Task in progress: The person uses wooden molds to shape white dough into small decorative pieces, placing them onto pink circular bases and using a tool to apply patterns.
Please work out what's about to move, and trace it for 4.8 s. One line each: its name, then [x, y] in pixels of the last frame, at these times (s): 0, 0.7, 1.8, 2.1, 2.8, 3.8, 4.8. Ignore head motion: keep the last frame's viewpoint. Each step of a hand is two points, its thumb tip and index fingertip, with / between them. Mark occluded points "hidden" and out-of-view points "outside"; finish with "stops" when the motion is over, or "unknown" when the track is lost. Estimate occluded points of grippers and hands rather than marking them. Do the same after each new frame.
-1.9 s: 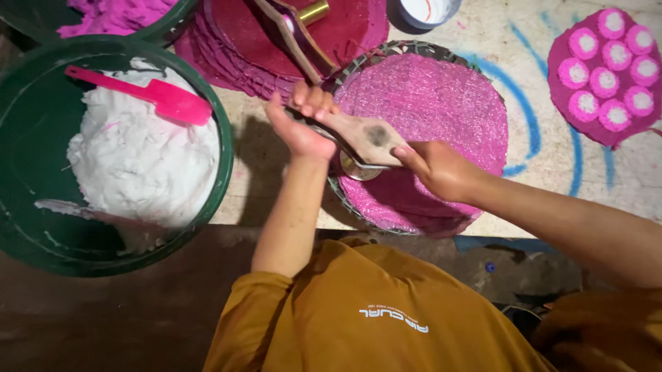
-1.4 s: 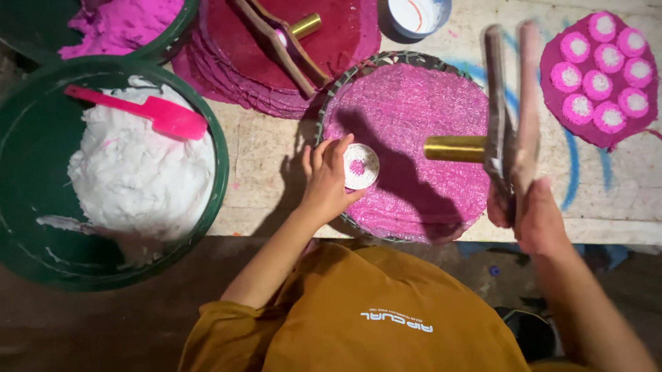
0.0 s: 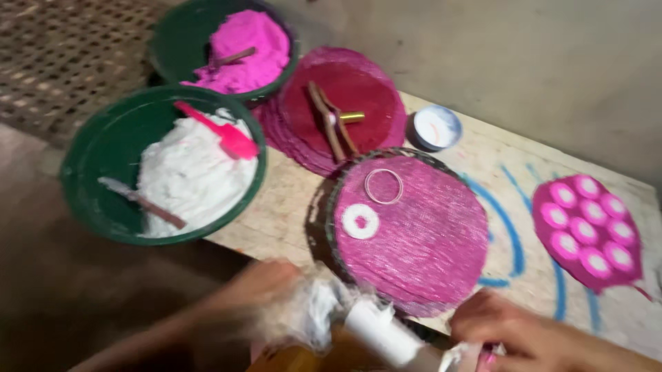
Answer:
wooden press mold with brass barrel: [310, 310] [63, 145] [84, 140] [161, 151] [154, 142] [165, 148] [132, 119]
wooden press plunger: [398, 339] [59, 83] [79, 90] [177, 100] [178, 97] [201, 106] [139, 71]
wooden-handled knife: [143, 204] [177, 177] [240, 190] [222, 121] [202, 136] [196, 144] [204, 164]
left hand: [320, 300]/[323, 296] [103, 139]/[87, 123] [113, 129]/[75, 110] [163, 144]/[148, 110] [182, 140]/[172, 111] [187, 154]/[173, 117] [150, 113]/[120, 78]
right hand: [482, 370]/[492, 346] [162, 188]/[159, 168] [247, 172]/[209, 168] [214, 94]/[206, 94] [204, 125]/[196, 115] [181, 134]/[171, 123] [204, 169]/[192, 149]

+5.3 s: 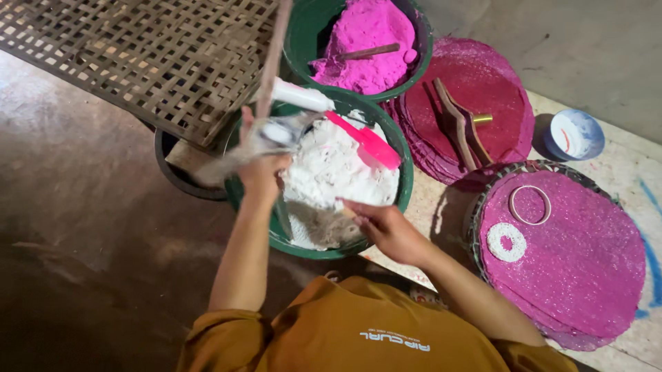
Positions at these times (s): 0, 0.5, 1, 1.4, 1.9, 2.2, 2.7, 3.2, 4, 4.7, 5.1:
wooden press mold with brass barrel: [271, 136] [431, 245] [523, 324] [607, 288] outside outside [608, 270] [595, 261] [582, 235] outside outside
wooden press plunger: [274, 91] [521, 208] outside outside outside outside outside [640, 259] [613, 249] outside outside
thin plastic guide ring: [530, 205] [530, 205] [530, 205] [530, 205] [530, 205] [556, 249] [596, 245] [596, 245] [596, 245] [596, 245] [587, 252]
wooden-handled knife: [336, 209] [323, 219] [309, 228] stops
round woven tray with pink mat: [556, 253] [556, 253] [556, 253] [556, 253] [552, 272] [579, 268] stops
left hand: [296, 141]/[268, 110] [425, 271]/[450, 251] [549, 353]/[561, 351] [589, 303]/[590, 291] [492, 237]/[481, 217] [519, 275]/[543, 261] [606, 190]/[638, 193] [565, 174]/[586, 175] [548, 163]/[567, 173] [566, 243]/[579, 207] [543, 276]/[581, 227]
right hand: [359, 222]/[346, 202] [575, 217]/[555, 147] outside outside/[623, 343] outside outside outside/[598, 318] [661, 289]/[623, 317] [632, 274]/[612, 301] outside outside

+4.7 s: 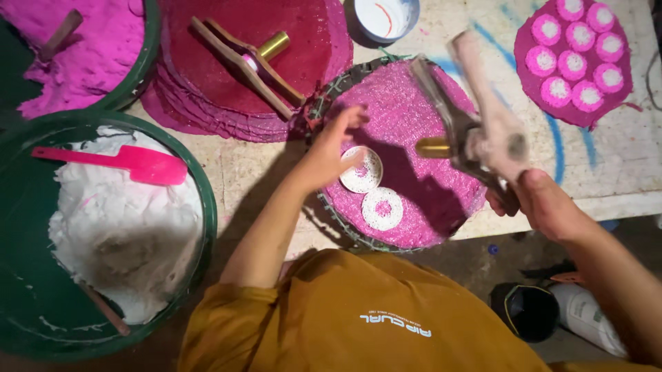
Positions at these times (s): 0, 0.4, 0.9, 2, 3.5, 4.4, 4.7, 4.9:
wooden press mold with brass barrel: [460, 145] [514, 157] [479, 152] [385, 114] [545, 192] [371, 329] [103, 340] [112, 256]
wooden press plunger: [505, 145] [560, 172] [518, 161] [406, 100] [574, 202] [451, 365] [288, 247] [91, 223]
thin plastic guide ring: [360, 168] [374, 167] [382, 127] [373, 132] [415, 91] [380, 58] stops
left hand: [365, 157]/[364, 109] [368, 193]/[377, 128] [394, 131]/[389, 83] [320, 41]/[334, 53] [456, 146]/[467, 59] [350, 337]/[360, 303] outside/[171, 303] [138, 279]/[171, 249]
right hand: [537, 170]/[488, 183] [590, 208]/[509, 191] [543, 190]/[482, 175] [422, 115]/[430, 124] [539, 238]/[513, 227] outside/[522, 335] [330, 188]/[322, 188] [122, 167]/[48, 172]

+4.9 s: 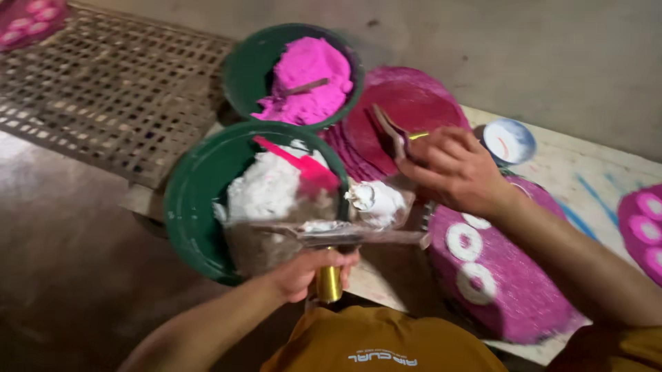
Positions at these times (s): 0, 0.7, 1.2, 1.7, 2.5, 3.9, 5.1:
wooden press mold with brass barrel: [327, 236] [177, 221] [174, 227] [168, 226] [240, 208] [224, 178] [402, 281]
wooden press plunger: [385, 202] [173, 168] [161, 176] [156, 176] [274, 168] [212, 117] [475, 305]
wooden-handled knife: [248, 262] [248, 262] [220, 197] [246, 227] [258, 198] [279, 169] [257, 259]
left hand: [340, 258]/[356, 252] [201, 217]/[195, 209] [200, 218]/[182, 207] [192, 217]/[179, 206] [265, 218]/[257, 185] [236, 177]/[214, 151] [420, 276]/[419, 275]
right hand: [418, 181]/[400, 167] [277, 213]/[266, 206] [243, 211]/[231, 197] [269, 232]/[267, 228] [280, 199]/[272, 189] [295, 196]/[288, 177] [473, 316]/[487, 309]

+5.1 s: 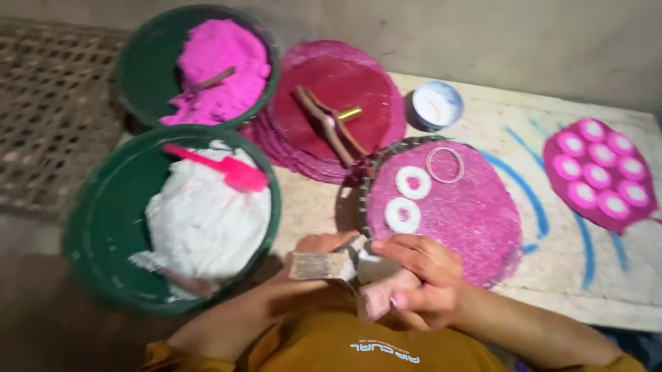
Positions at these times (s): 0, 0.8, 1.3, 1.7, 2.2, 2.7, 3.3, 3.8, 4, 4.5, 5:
wooden press mold with brass barrel: [336, 265] [551, 235] [543, 217] [523, 216] [525, 222] [510, 222] [420, 213] [400, 196] [406, 199] [390, 189] [470, 188]
wooden press plunger: [388, 287] [595, 264] [585, 248] [566, 251] [571, 252] [552, 254] [465, 200] [419, 180] [429, 184] [410, 180] [503, 183]
thin plastic guide ring: [445, 165] [445, 165] [445, 165] [445, 165] [445, 165] [395, 212] [399, 186] stops
round woven tray with pink mat: [442, 212] [428, 221] [442, 208] [430, 214] [432, 228] stops
left hand: [353, 256]/[353, 254] [389, 159]/[390, 154] [389, 235]/[377, 205] [371, 209]/[376, 200] [354, 232]/[342, 213] [392, 234]/[400, 222] [385, 132]/[416, 131] [348, 133]/[360, 133] [359, 141]/[371, 141] [345, 125]/[358, 131] [394, 204]/[393, 163]
right hand: [391, 296]/[395, 291] [558, 302]/[540, 268] [540, 278]/[530, 250] [514, 281]/[511, 254] [516, 280]/[510, 256] [503, 282]/[505, 257] [482, 225]/[452, 255] [442, 194]/[442, 240] [451, 196]/[450, 236] [427, 199]/[432, 233] [522, 208]/[492, 235]

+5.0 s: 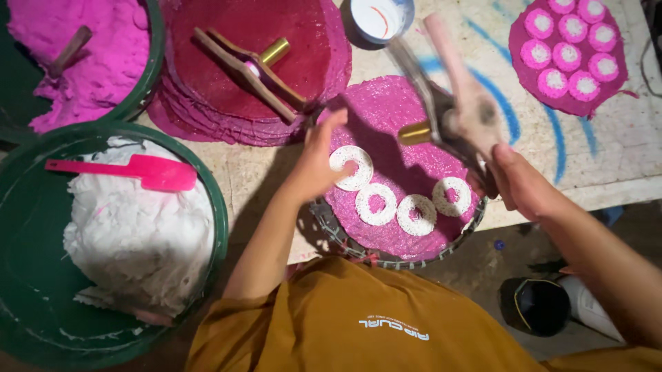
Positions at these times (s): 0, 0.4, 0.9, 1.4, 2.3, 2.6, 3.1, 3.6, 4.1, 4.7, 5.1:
wooden press mold with brass barrel: [440, 124] [503, 127] [455, 137] [371, 121] [372, 117] [417, 98] [509, 116] [544, 149] [561, 168] [431, 289] outside
wooden press plunger: [478, 112] [549, 133] [488, 129] [388, 94] [390, 96] [439, 79] [536, 119] [572, 152] [586, 176] [497, 313] outside
thin plastic guide ring: [351, 167] [367, 155] [372, 127] [372, 127] [372, 127] [372, 127] [376, 121] [375, 124] [389, 126] [406, 160] [406, 160]
left hand: [355, 164]/[343, 113] [364, 182]/[360, 118] [396, 102]/[387, 70] [279, 43]/[309, 58] [298, 46]/[320, 62] [331, 42]/[370, 44] [379, 144]/[375, 124] [386, 139]/[380, 110] [408, 152]/[387, 101] [480, 276]/[493, 262] outside/[403, 371]
right hand: [502, 142]/[469, 173] [566, 169]/[500, 168] [509, 161]/[469, 169] [411, 107]/[423, 145] [411, 108]/[424, 135] [466, 91]/[468, 115] [554, 152]/[497, 162] [580, 190]/[523, 187] [591, 210]/[529, 203] [532, 314]/[541, 267] outside/[479, 370]

